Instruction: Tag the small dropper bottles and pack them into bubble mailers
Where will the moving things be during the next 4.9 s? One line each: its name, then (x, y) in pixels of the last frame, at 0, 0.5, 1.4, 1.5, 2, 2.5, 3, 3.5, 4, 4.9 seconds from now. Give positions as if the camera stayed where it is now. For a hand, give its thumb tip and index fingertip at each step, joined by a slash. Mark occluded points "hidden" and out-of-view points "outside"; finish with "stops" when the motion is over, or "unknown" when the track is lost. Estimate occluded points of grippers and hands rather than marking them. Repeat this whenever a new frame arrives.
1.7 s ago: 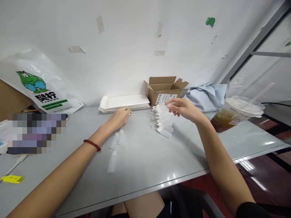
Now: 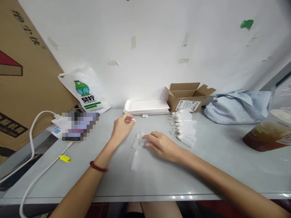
small translucent dropper bottle: (142, 140) (142, 139) (155, 124) (157, 125) (151, 132) (156, 134) (155, 135) (158, 134) (159, 134) (161, 135)
small white round tag: (134, 120) (137, 118) (140, 123) (144, 126) (144, 126) (149, 130) (150, 133) (152, 133) stops
left hand: (134, 120)/(133, 118) (138, 118)/(135, 119) (141, 122)/(138, 119) (145, 125)/(145, 124) (147, 127)/(148, 124) (149, 130)/(150, 130) (152, 134)/(149, 131) (154, 134)/(149, 132) (155, 131)/(151, 135) (157, 136)/(158, 135)
right hand: (146, 145)/(141, 141) (138, 145)/(142, 130) (153, 130)/(156, 119) (154, 128)/(155, 119) (152, 133)/(148, 129) (155, 129)/(157, 129) (154, 128)/(160, 132) (155, 127)/(162, 131) stops

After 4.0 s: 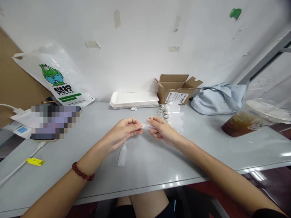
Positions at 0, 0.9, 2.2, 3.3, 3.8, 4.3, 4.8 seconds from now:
small translucent dropper bottle: (148, 127) (150, 127) (151, 120) (146, 123) (146, 126) (172, 101) (172, 107)
left hand: (144, 124)/(140, 129) (146, 129)/(147, 128) (149, 125)/(149, 132) (143, 117)/(142, 132) (146, 128)/(142, 135) (130, 114)/(132, 112) (130, 114)/(136, 111)
right hand: (145, 119)/(153, 123) (146, 119)/(154, 124) (155, 114)/(154, 120) (149, 121)/(148, 123) (148, 120)/(149, 127) (175, 99)/(174, 99) (176, 110)/(177, 109)

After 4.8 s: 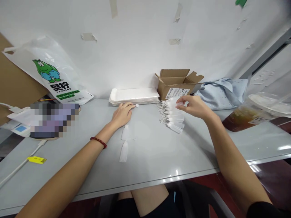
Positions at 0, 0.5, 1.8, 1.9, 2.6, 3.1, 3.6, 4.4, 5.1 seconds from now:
small translucent dropper bottle: (125, 133) (125, 133) (132, 130) (134, 130) (145, 118) (142, 119) (143, 117) (142, 119) (150, 111)
small white round tag: (133, 107) (134, 107) (123, 105) (124, 105) (136, 114) (136, 113) (136, 110) (136, 116) hidden
left hand: (131, 111)/(136, 108) (131, 111)/(136, 106) (128, 104)/(129, 104) (129, 105)/(130, 105) (139, 111)/(142, 114) (143, 111)/(141, 118) (142, 110)/(142, 118) (142, 110)/(139, 119) (139, 121)/(142, 115)
right hand: (178, 106)/(178, 106) (172, 103)/(174, 104) (129, 139)/(129, 124) (131, 139)/(131, 124) (146, 123)/(141, 110) (142, 126)/(142, 113) (144, 123)/(142, 113) (141, 124)/(140, 119) (147, 109)/(145, 112)

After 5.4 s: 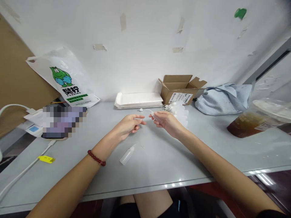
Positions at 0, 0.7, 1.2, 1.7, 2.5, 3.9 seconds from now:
small translucent dropper bottle: (154, 116) (155, 120) (154, 122) (152, 123) (154, 125) (152, 115)
small white round tag: hidden (144, 120) (145, 123) (148, 124) (150, 124) (147, 115)
left hand: (142, 121)/(144, 118) (150, 122)/(149, 111) (151, 127)/(148, 108) (149, 130)/(151, 110) (153, 126)/(152, 130) (152, 117)/(150, 119)
right hand: (153, 113)/(152, 118) (154, 117)/(158, 122) (152, 118)/(154, 121) (150, 122)/(153, 125) (152, 119)/(155, 122) (155, 110)/(154, 115)

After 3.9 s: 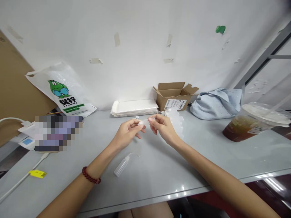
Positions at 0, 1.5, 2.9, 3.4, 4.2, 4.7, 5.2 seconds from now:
small translucent dropper bottle: (146, 123) (162, 119) (171, 116) hidden hidden hidden hidden
small translucent dropper bottle: (121, 167) (121, 167) (121, 167) (121, 167) (136, 140) (143, 128) (148, 124)
small white round tag: (141, 123) (149, 119) hidden hidden hidden hidden hidden
small white round tag: (137, 117) (137, 117) hidden hidden hidden hidden (138, 124)
left hand: (146, 125)/(145, 127) (141, 128)/(141, 123) (132, 123)/(135, 122) (130, 124)/(133, 123) (130, 125)/(134, 123) (130, 123)/(133, 121) (142, 126)/(137, 124)
right hand: (148, 118)/(149, 122) (153, 112)/(161, 121) (166, 120)/(168, 121) unknown

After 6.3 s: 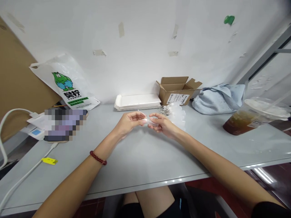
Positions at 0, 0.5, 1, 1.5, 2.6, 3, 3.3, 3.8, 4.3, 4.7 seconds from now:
small translucent dropper bottle: (152, 123) (153, 123) (152, 123) (153, 122) (154, 117) (159, 117) stops
small white round tag: (145, 120) (146, 121) (146, 121) (148, 121) (148, 116) (151, 113) stops
left hand: (147, 121)/(146, 118) (151, 123)/(150, 123) (150, 122)/(148, 127) (151, 120)/(148, 126) (146, 115)/(144, 110) (148, 120)/(147, 123) stops
right hand: (150, 118)/(151, 117) (150, 118)/(152, 117) (149, 118)/(152, 116) (149, 117)/(152, 117) (151, 113)/(153, 117) (156, 107)/(161, 116) (156, 108)/(160, 116) stops

